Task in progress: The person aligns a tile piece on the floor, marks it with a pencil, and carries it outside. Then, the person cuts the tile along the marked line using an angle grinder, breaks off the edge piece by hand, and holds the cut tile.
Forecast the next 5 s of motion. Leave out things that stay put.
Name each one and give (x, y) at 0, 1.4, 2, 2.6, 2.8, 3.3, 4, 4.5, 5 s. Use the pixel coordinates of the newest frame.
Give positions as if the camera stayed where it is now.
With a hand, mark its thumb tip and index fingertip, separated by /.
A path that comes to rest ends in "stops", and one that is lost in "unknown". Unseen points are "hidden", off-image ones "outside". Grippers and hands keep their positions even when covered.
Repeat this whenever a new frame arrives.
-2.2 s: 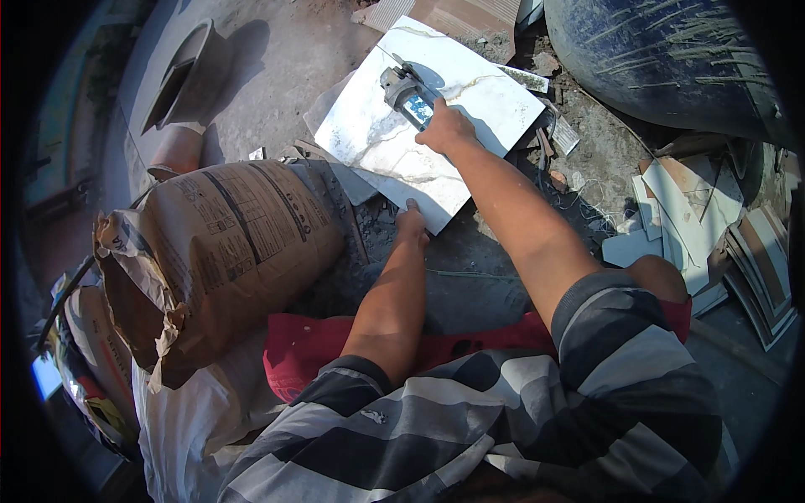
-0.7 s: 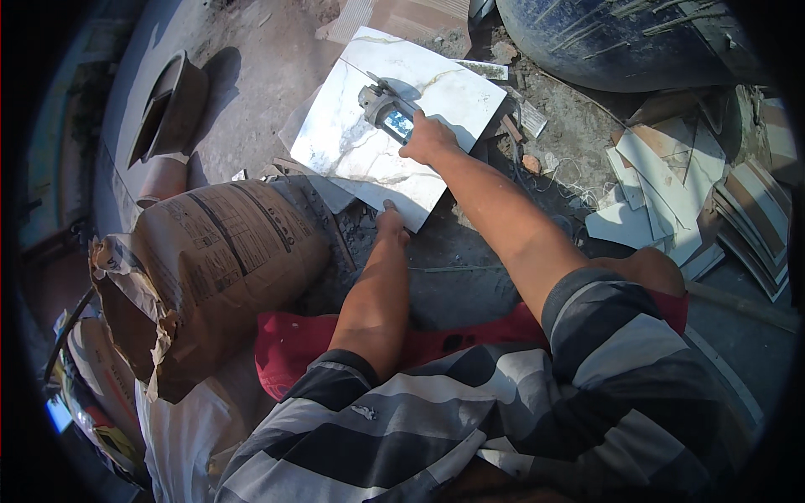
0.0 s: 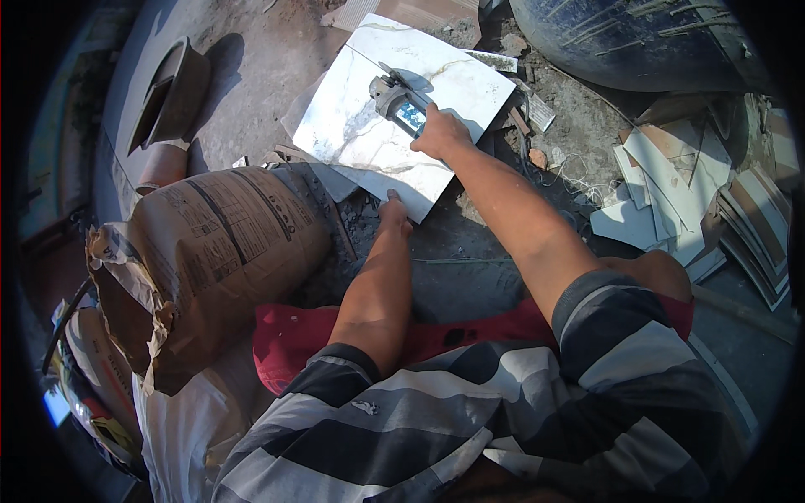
angle grinder: (401, 107) (413, 116) (419, 121) (425, 125) (426, 126) (432, 131) (438, 138) (441, 141) (445, 143)
right hand: (417, 146)/(434, 114) (429, 157)/(446, 121) (436, 162)/(453, 130) (442, 168)/(460, 135) (445, 170)/(462, 138) (451, 176)/(466, 142) (455, 181)/(470, 151) (457, 185)/(473, 155) (459, 189)/(476, 158)

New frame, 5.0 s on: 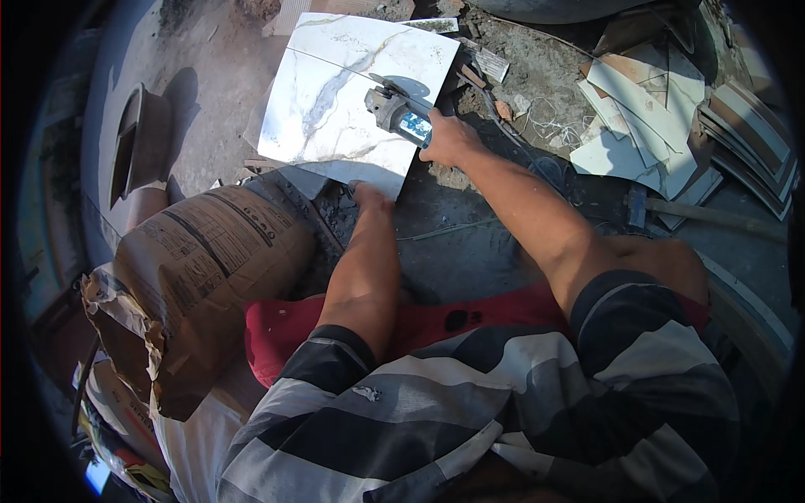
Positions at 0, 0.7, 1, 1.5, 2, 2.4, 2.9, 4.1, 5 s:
angle grinder: (401, 116) (413, 122) (417, 125) (422, 127) (425, 129) (428, 131) (430, 134) (426, 2) outside
white marble-patterned tile: (358, 101) (357, 100) (357, 101) (356, 101) (356, 102) (356, 101) (357, 102) (365, 89) (376, 52)
left hand: (351, 179)/(367, 171) (358, 179)/(367, 172) (360, 180)/(367, 172) (360, 179)/(367, 171) (357, 178)/(367, 170) (360, 176)/(368, 166) (357, 177)/(366, 168) (361, 173)/(345, 185) (409, 8)/(418, 0)
right hand: (426, 156)/(436, 123) (437, 162)/(446, 130) (441, 165)/(452, 133) (445, 169)/(455, 133) (448, 171)/(458, 136) unknown

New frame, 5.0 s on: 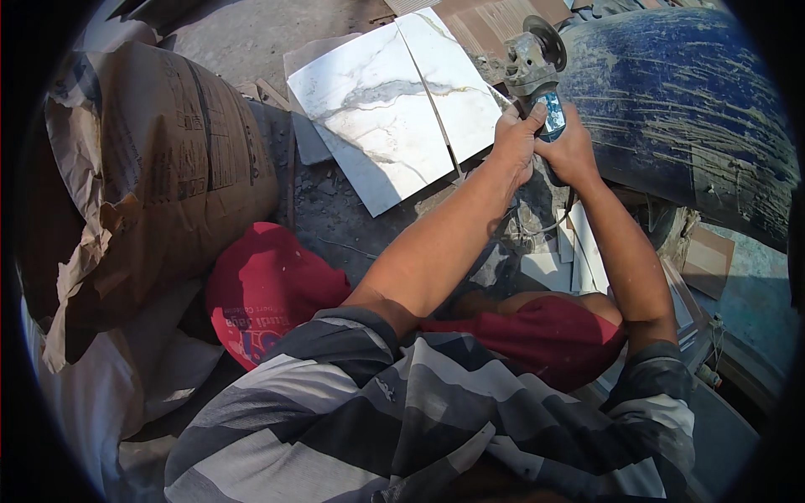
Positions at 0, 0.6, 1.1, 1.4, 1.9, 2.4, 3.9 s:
angle grinder: (538, 88) (542, 168) (545, 183) (544, 184) (553, 189) (551, 188) (558, 217)
left hand: (544, 105)/(544, 99) (518, 191)/(506, 182) (481, 178)/(472, 176) (475, 180)/(467, 180) (468, 181)/(463, 182) (455, 192)/(451, 192) (443, 206)/(435, 203)
right hand: (533, 138)/(554, 113) (509, 202)/(527, 177) (519, 208)/(544, 193) (521, 210)/(545, 199) (529, 209)/(555, 201) (531, 211)/(551, 200) (473, 139)/(463, 120)

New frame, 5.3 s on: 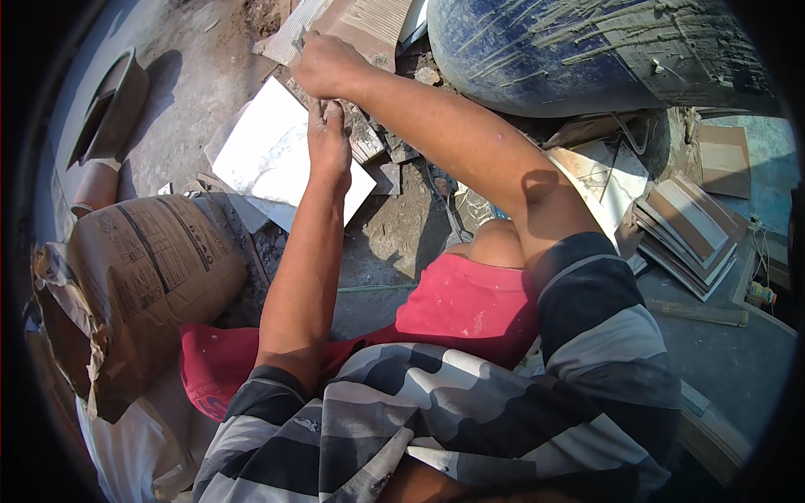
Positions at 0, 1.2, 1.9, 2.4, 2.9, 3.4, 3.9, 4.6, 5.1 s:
white marble-patterned tile: (317, 98) (316, 92) (316, 67) (306, 62) (314, 63) (246, 66) (259, 40) stops
small brown tile scrap: (301, 41) (307, 35) (327, 31) (360, 24) (374, 26) outside hidden hidden hidden
left hand: (338, 98)/(326, 88) (327, 101)/(319, 87) (334, 103)/(321, 82) (356, 95)/(337, 74) (361, 106)/(331, 78) (210, 113)/(217, 101) (183, 130)/(203, 102) (171, 138)/(194, 106) (168, 145)/(189, 111)
right hand: (300, 64)/(314, 46) (299, 66)/(315, 41) (314, 46)/(321, 24) (336, 33)/(341, 25) (337, 63)/(349, 71) (369, 10)/outside outside outside outside

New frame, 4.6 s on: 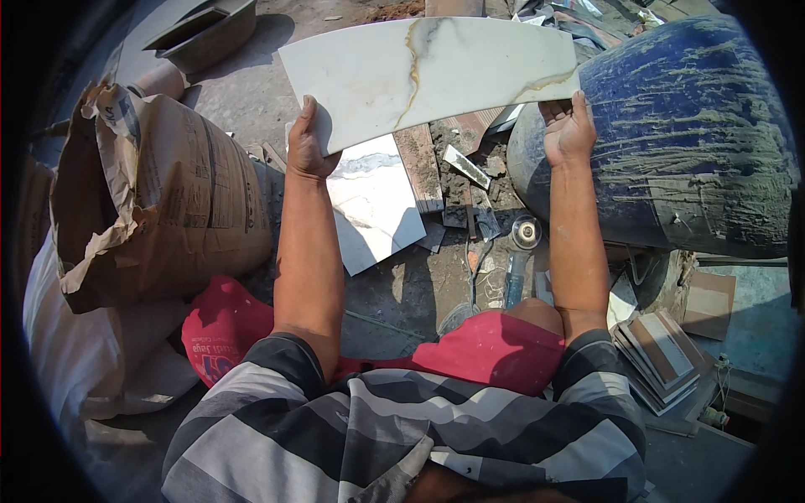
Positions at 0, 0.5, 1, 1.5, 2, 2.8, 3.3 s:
white marble-patterned tile: (430, 72) (431, 72) (441, 78) (420, 61) (432, 34) (432, 70) (467, 466)
left hand: (308, 96)/(334, 84) (299, 99)/(325, 85) (306, 95)/(333, 80) (315, 79)/(347, 67) (301, 75)/(332, 62) (314, 75)/(346, 70) (79, 119)/(182, 156)
right hand: (580, 93)/(566, 83) (581, 92)/(570, 80) (579, 60)/(590, 41) (497, 26)/(517, 16) (258, 55)/(272, 25) (527, 130)/(475, 47) unknown

